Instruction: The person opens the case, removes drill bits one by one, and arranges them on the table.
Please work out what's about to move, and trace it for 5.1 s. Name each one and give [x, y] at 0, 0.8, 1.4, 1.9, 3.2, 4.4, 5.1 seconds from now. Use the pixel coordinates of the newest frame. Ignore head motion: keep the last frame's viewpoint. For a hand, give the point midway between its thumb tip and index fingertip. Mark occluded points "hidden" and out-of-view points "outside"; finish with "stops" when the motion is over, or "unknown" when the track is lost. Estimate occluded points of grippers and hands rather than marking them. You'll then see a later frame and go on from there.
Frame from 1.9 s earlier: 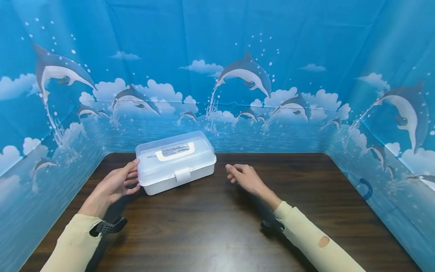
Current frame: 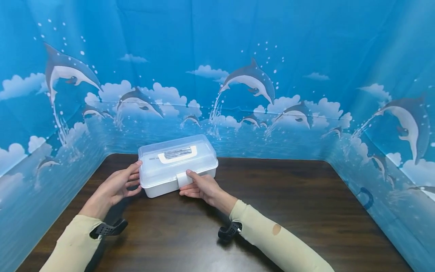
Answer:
left hand: [136, 164] [136, 165] [135, 167] [135, 167] [149, 169] [149, 167] [144, 161]
right hand: [181, 177] [179, 175] [183, 186] [186, 191] [202, 160] [204, 158] [209, 154]

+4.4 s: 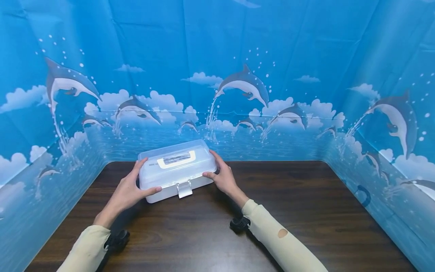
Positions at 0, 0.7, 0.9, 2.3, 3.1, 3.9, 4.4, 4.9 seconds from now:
white plastic case with clear lid: [177, 172] [176, 172] [176, 174] [183, 186] [185, 201] [186, 207] stops
left hand: [148, 172] [143, 166] [138, 163] [135, 160] [138, 175] [147, 181] [142, 163] [153, 167]
right hand: [201, 161] [206, 157] [207, 153] [215, 149] [215, 156] [222, 174] [224, 167] [216, 154]

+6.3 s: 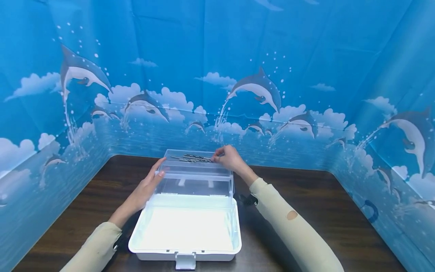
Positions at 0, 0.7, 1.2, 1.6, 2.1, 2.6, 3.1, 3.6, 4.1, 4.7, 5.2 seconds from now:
black and silver twist drill bit: [200, 158] [201, 158] [206, 152] [222, 147] [242, 155] [250, 169] stops
right hand: [207, 160] [208, 159] [215, 155] [230, 151] [249, 159] [258, 170] [260, 171] [259, 172] [259, 173] [261, 168] [239, 153]

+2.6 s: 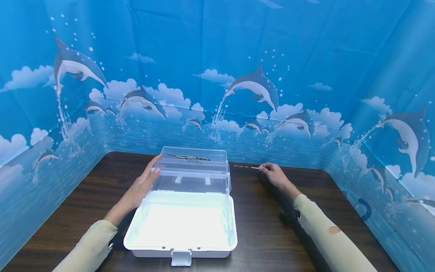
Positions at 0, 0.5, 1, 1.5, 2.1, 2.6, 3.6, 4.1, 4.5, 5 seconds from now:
thin silver drill bit: hidden hidden hidden hidden hidden hidden [191, 157] [190, 157] [191, 157] [198, 152]
right hand: [255, 168] [257, 169] [255, 170] [256, 171] [258, 166] [236, 152] [195, 158] [196, 159] [197, 157] [202, 152]

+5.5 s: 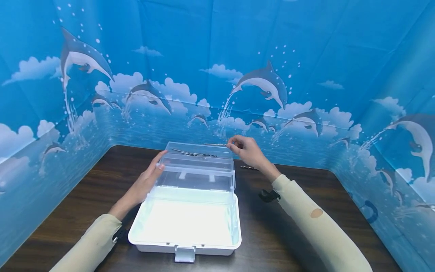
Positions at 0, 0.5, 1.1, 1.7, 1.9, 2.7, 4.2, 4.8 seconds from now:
thin silver drill bit: [217, 145] [243, 147] [252, 168] stops
right hand: [223, 146] [248, 150] [255, 168] [255, 173] [255, 173] [249, 153] [208, 157] [209, 154]

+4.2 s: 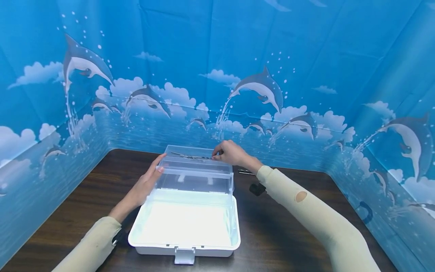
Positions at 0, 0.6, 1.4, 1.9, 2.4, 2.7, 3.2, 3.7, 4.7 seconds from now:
thin dark twist drill bit: [203, 158] [204, 156] [222, 143] [247, 146] [249, 162] [250, 168] stops
right hand: [207, 159] [208, 156] [226, 145] [250, 149] [253, 163] [252, 168] [251, 169] [251, 169] [253, 163]

